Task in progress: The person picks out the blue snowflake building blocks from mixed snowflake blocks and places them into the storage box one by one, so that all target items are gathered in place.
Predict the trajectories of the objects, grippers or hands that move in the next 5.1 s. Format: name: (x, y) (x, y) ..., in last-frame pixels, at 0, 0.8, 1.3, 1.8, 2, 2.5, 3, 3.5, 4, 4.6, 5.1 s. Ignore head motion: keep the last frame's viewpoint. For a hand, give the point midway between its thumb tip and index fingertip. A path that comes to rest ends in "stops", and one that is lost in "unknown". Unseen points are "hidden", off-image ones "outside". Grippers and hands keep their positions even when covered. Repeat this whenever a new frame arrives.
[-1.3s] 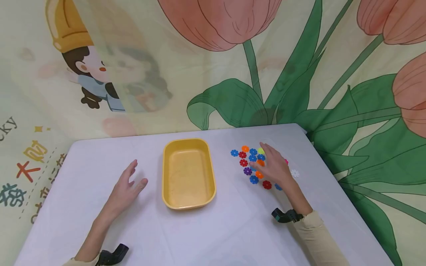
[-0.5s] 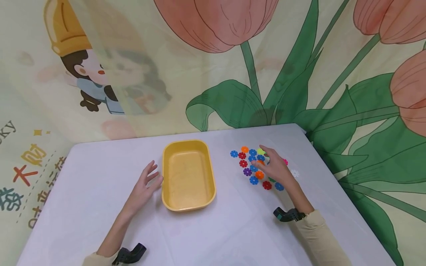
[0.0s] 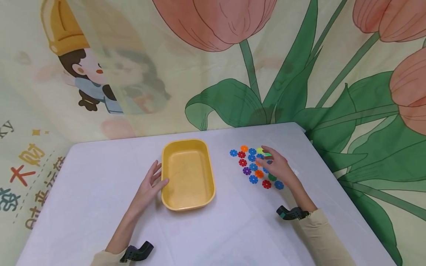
blue snowflake block: (266, 170) (266, 170) (266, 170) (266, 170) (266, 168) (268, 168) (266, 164) (251, 169) (234, 174) (213, 182) (195, 186)
right hand: (259, 154) (267, 161) (269, 164) (266, 168) (265, 169) (267, 169) (267, 163) (250, 167) (233, 173) (213, 181) (195, 186)

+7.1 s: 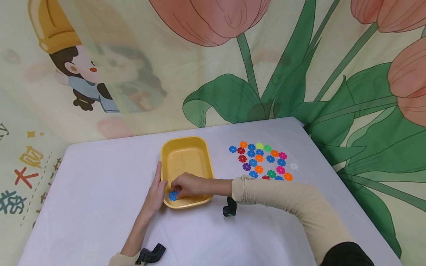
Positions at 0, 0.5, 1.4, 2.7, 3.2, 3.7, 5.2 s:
right hand: (173, 197) (173, 198) (182, 187) (280, 160) stops

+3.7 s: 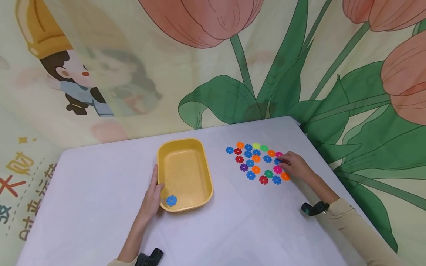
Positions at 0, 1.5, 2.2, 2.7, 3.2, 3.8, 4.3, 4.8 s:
blue snowflake block: (278, 162) (277, 160) (265, 155) (229, 159) (199, 171) (172, 182) (170, 186) (171, 187)
right hand: (278, 163) (277, 162) (266, 154) (230, 159) (198, 172) (171, 182) (169, 187) (170, 188)

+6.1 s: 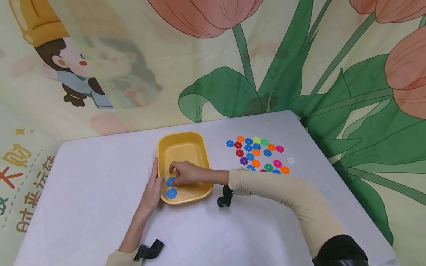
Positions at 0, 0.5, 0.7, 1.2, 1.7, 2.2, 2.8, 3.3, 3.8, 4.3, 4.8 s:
blue snowflake block: (251, 168) (251, 168) (251, 168) (251, 168) (251, 168) (251, 168) (251, 168) (254, 168) (249, 161) (228, 163) (187, 165)
right hand: (170, 179) (208, 162) (233, 159) (261, 159) (258, 165) (250, 168) (249, 170) (250, 171) (246, 162) (226, 164) (185, 166)

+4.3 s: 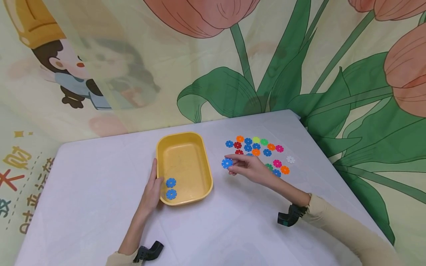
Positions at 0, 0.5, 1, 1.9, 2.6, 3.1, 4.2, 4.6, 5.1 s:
blue snowflake block: (227, 163) (186, 165) (171, 171) stops
right hand: (225, 164) (184, 166) (169, 170) (167, 172) (166, 173) (178, 171) (250, 161) stops

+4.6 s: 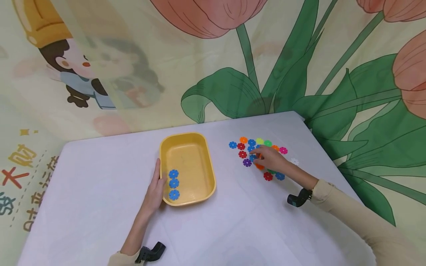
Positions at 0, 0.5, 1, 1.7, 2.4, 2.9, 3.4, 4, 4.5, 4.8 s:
blue snowflake block: (252, 158) (253, 158) (253, 156) (252, 148) (224, 148) (197, 152) (175, 159) (171, 164) stops
right hand: (251, 159) (252, 160) (253, 159) (252, 150) (222, 146) (196, 152) (172, 160) (169, 164) stops

